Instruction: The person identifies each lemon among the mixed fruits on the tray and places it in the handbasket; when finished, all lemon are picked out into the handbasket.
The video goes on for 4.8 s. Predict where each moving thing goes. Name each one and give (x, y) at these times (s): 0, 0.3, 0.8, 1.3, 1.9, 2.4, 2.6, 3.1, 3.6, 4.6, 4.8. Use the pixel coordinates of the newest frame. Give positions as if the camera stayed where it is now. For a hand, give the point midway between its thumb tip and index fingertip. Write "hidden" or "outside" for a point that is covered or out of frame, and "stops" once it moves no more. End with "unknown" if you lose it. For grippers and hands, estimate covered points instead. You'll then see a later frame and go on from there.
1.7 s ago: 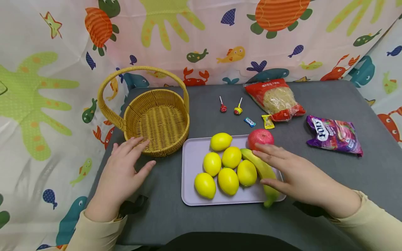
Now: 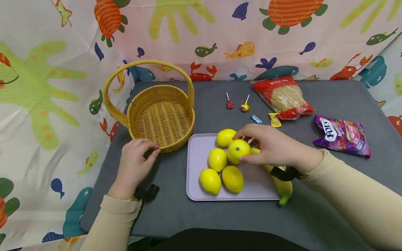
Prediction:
yellow lemon: (239, 150) (190, 120) (157, 130) (160, 138) (163, 142) stops
yellow lemon: (232, 179) (232, 179) (232, 179) (232, 179) (232, 179) (233, 179) (233, 178) (224, 155) (173, 115) (177, 129) (177, 129)
right hand: (238, 150) (190, 122) (159, 132) (161, 138) (200, 144) (232, 178) (229, 181) (221, 155) (171, 117) (176, 124) (190, 144)

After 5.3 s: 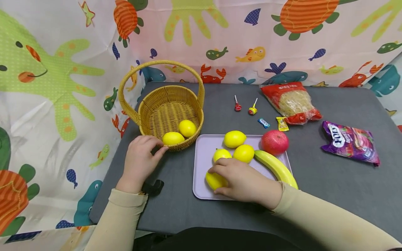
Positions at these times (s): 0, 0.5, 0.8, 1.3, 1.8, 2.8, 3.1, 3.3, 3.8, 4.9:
yellow lemon: (215, 180) (210, 172) (187, 125) (168, 123) stops
yellow lemon: (222, 157) (222, 157) (222, 157) (222, 157) (222, 157) (222, 157) (220, 155) (218, 155) (196, 131) (175, 136)
right hand: (214, 182) (207, 173) (185, 129) (167, 124) (168, 125) (216, 149) (218, 159) (217, 159) (195, 133) (174, 136)

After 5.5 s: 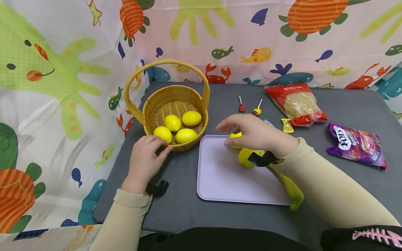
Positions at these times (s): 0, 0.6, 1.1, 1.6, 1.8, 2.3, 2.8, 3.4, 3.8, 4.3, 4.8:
yellow lemon: (247, 158) (248, 156) (234, 147) (191, 119) (188, 121) (188, 123) (191, 125) (193, 123) (193, 123) (193, 123) hidden
yellow lemon: (237, 140) (237, 140) (237, 140) (237, 140) (237, 140) (237, 140) (237, 140) (237, 140) (237, 139) (205, 124) (179, 122)
right hand: (222, 137) (245, 157) (230, 148) (190, 120) (187, 122) (187, 124) (189, 126) (230, 133) (235, 141) (205, 125) (180, 124)

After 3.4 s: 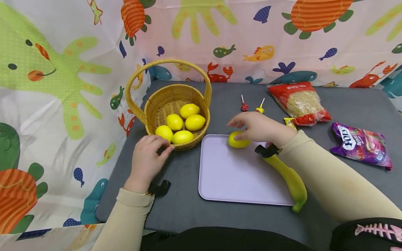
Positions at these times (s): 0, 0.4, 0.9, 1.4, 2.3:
yellow lemon: (239, 139) (238, 140) (206, 125) (181, 123) (175, 124)
right hand: (231, 133) (237, 140) (207, 124) (182, 123) (177, 124)

